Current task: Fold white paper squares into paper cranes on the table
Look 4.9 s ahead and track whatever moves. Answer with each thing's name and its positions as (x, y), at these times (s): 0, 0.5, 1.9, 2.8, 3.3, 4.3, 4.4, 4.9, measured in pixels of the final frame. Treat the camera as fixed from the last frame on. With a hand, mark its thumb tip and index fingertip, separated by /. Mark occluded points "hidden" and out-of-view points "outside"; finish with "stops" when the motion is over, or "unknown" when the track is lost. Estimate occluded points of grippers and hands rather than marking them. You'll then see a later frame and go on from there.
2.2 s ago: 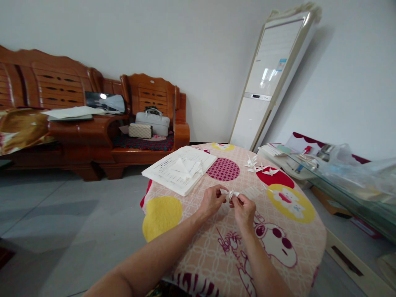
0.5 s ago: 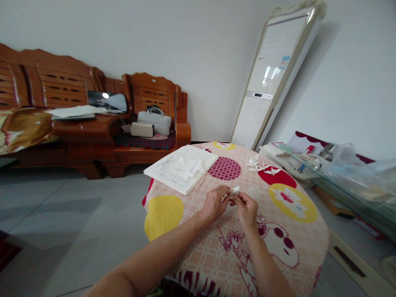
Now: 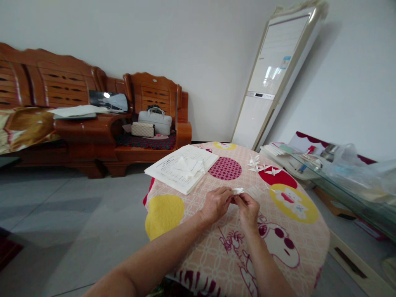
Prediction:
right hand: (235, 195)/(233, 197) (233, 196)/(231, 196) (230, 197)/(230, 200) (233, 197)/(233, 207) stops

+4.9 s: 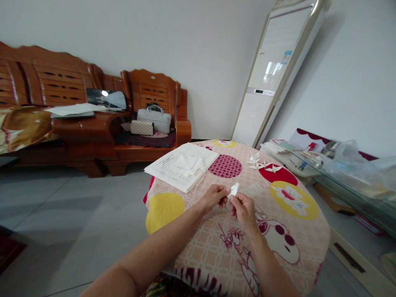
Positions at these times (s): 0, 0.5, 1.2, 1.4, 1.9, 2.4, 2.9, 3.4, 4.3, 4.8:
left hand: (232, 190)/(227, 199) (232, 192)/(228, 195) (231, 195)/(231, 193) (230, 194)/(232, 192) (233, 193)/(232, 193) (230, 192)/(230, 193) (228, 193)/(230, 194) stops
right hand: (231, 196)/(232, 206) (230, 197)/(232, 205) (234, 194)/(234, 197) stops

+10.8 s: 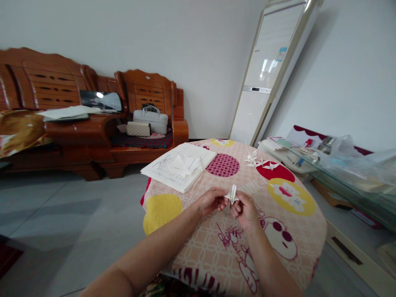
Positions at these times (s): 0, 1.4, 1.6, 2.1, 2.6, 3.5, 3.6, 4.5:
right hand: (237, 191)/(239, 204) (238, 190)/(240, 202) (239, 190)/(240, 202) (236, 191)/(236, 199) (234, 191)/(232, 193) stops

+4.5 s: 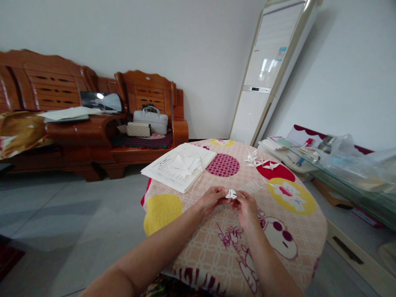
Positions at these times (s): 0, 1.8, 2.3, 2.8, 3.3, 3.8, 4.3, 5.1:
right hand: (234, 193)/(234, 195) (240, 191)/(244, 199) (242, 190)/(245, 198) (238, 191)/(238, 198) (236, 199)/(230, 192) (235, 199)/(232, 194) (233, 201)/(230, 201) (232, 200)/(230, 202)

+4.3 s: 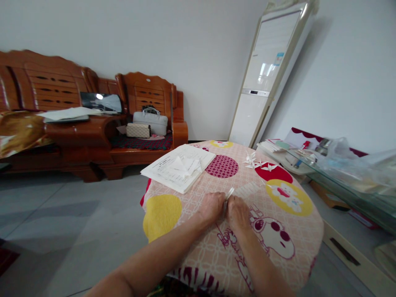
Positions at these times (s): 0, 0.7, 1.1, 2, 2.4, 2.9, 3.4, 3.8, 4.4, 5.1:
left hand: (222, 201)/(224, 204) (225, 200)/(229, 203) (225, 198)/(231, 201) (225, 197)/(232, 198) (224, 198)/(232, 197) (224, 197)/(231, 198) (225, 199)/(228, 200) (225, 198)/(231, 194) (219, 193)/(223, 188) (225, 191)/(225, 185)
right hand: (232, 201)/(229, 202) (230, 201)/(229, 203) (230, 199)/(228, 202) (232, 198)/(225, 203) (232, 198)/(227, 202) (232, 198)/(227, 204) (232, 200)/(228, 204) (233, 199)/(227, 204) (237, 198)/(233, 193) (245, 192)/(242, 186)

